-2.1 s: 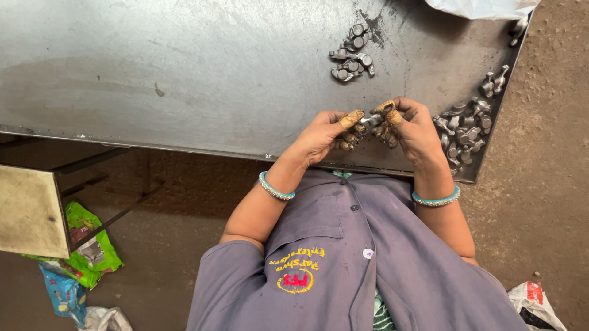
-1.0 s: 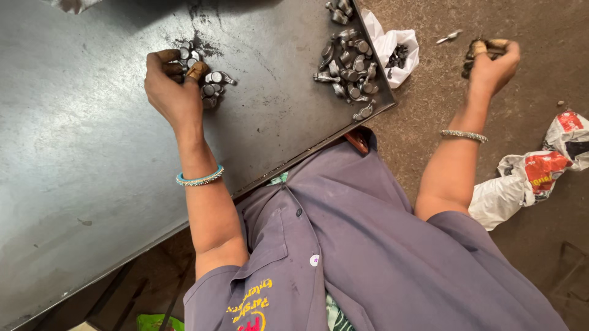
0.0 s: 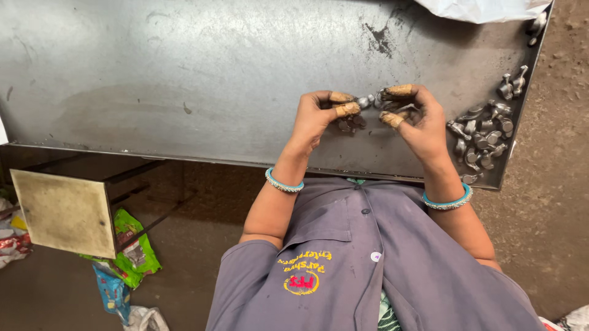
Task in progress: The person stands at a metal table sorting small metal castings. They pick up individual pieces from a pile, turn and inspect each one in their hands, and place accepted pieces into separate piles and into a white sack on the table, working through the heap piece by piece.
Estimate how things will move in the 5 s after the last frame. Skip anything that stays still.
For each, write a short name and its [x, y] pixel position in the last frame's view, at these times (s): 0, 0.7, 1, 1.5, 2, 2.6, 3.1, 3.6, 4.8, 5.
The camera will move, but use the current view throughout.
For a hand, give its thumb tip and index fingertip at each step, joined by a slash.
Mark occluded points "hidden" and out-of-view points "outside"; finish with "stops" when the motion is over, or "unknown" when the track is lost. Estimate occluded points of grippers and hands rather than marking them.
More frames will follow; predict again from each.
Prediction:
handful of metal castings: [350, 121] [347, 116] [345, 117] [346, 119] [347, 118] [348, 117] [348, 117] [358, 115] [360, 128] [358, 127]
small metal casting: hidden [361, 103] [357, 103] [418, 107] hidden hidden hidden hidden hidden hidden
small metal casting: hidden [384, 101] [384, 101] [384, 101] [384, 101] [394, 107] [412, 115] hidden hidden hidden
small metal casting: hidden hidden hidden hidden hidden hidden hidden hidden [426, 144] [522, 155]
left hand: [351, 108]/[352, 102] [338, 126]/[329, 107] [339, 129]/[338, 101] [341, 127]/[341, 107] [346, 126]/[340, 105] [349, 126]/[340, 106] [354, 124]/[342, 106] [353, 125]/[349, 102] [371, 144]/[361, 113] [367, 136]/[355, 112]
right hand: [386, 115]/[393, 92] [398, 82]/[412, 67] [365, 113]/[364, 99] [430, 111]/[415, 98] [435, 85]/[445, 66] [395, 113]/[410, 99] [421, 115]/[414, 104] [403, 91]/[421, 64] [440, 145]/[448, 140] [534, 155]/[546, 161]

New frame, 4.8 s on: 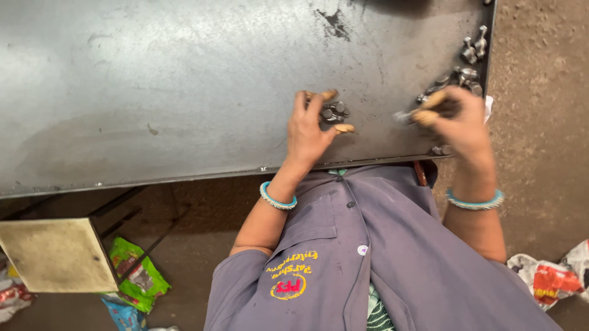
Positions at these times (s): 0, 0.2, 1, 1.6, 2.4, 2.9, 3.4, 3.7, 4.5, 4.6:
small metal casting: [405, 117] [504, 111] hidden hidden hidden hidden hidden hidden hidden hidden
small metal casting: hidden hidden hidden hidden [331, 112] [334, 106] [383, 94] [377, 101] hidden hidden
left hand: [349, 127]/[332, 97] [343, 120]/[326, 97] [336, 109]/[327, 110] [333, 109]/[340, 110] [300, 95]/[309, 103] [296, 90]/[301, 95] [304, 95]/[313, 101] [312, 104]/[318, 111] [327, 137]/[323, 127] [330, 137]/[326, 126]
right hand: [420, 115]/[427, 108] [517, 108]/[530, 112] [499, 79]/[516, 75] [367, 106]/[365, 90] [354, 99]/[359, 86] [328, 118]/[334, 101] [396, 89]/[379, 81] [382, 106]/[375, 100] [374, 104]/[382, 90] [394, 99]/[406, 84]

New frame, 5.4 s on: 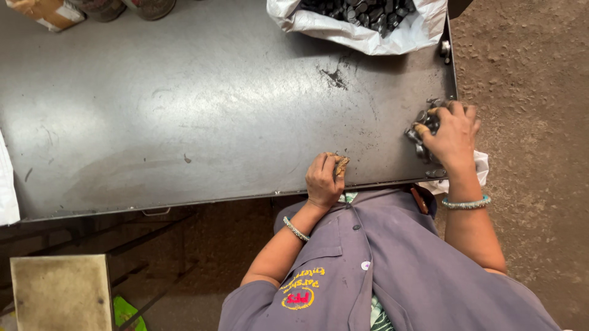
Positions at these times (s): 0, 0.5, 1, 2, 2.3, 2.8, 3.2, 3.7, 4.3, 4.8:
left hand: [344, 164]/[338, 160] [343, 170]/[339, 154] [336, 173]/[335, 155] [323, 152]/[322, 138] [339, 155]/[345, 148] [352, 156]/[353, 151] [350, 157]/[348, 151] [352, 161]/[353, 157] [348, 154]/[346, 142] [344, 153]/[346, 144]
right hand: [416, 128]/[430, 113] [352, 159]/[355, 140] [347, 152]/[345, 135] [353, 152]/[351, 138] [366, 148]/[368, 132] [380, 150]/[378, 133] [377, 146]/[376, 130] [373, 147]/[374, 134] [379, 143]/[378, 132] [378, 141]/[378, 133]

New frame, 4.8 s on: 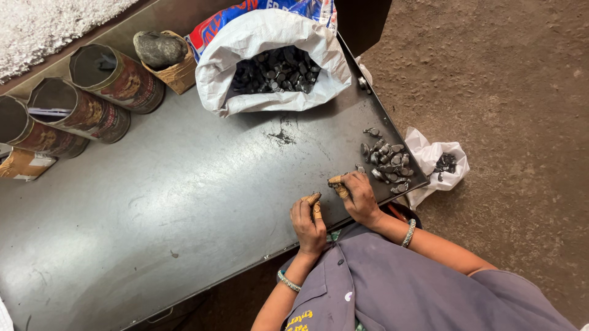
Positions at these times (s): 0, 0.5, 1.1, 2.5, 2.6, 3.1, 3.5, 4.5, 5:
left hand: [316, 207]/[315, 199] [317, 209]/[315, 202] [317, 208]/[315, 198] [277, 310]/[270, 314] [278, 303]/[271, 308] [280, 295]/[273, 301] [279, 286]/[272, 293] [283, 237]/[279, 231] [328, 217]/[325, 209]

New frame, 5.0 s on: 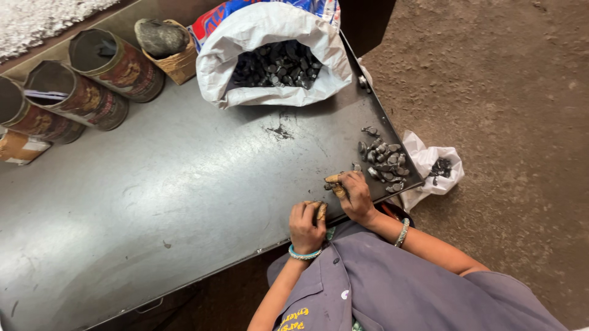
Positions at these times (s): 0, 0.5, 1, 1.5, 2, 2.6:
left hand: [322, 212]/[318, 204] [330, 212]/[325, 206] [331, 211]/[324, 200] [331, 208]/[324, 201] [332, 207]/[326, 203] [338, 208]/[331, 201]
right hand: [337, 187]/[333, 180] [339, 187]/[337, 181] [338, 186]/[336, 181] [338, 185]/[333, 179] [340, 184]/[338, 179] [303, 204]/[293, 203]

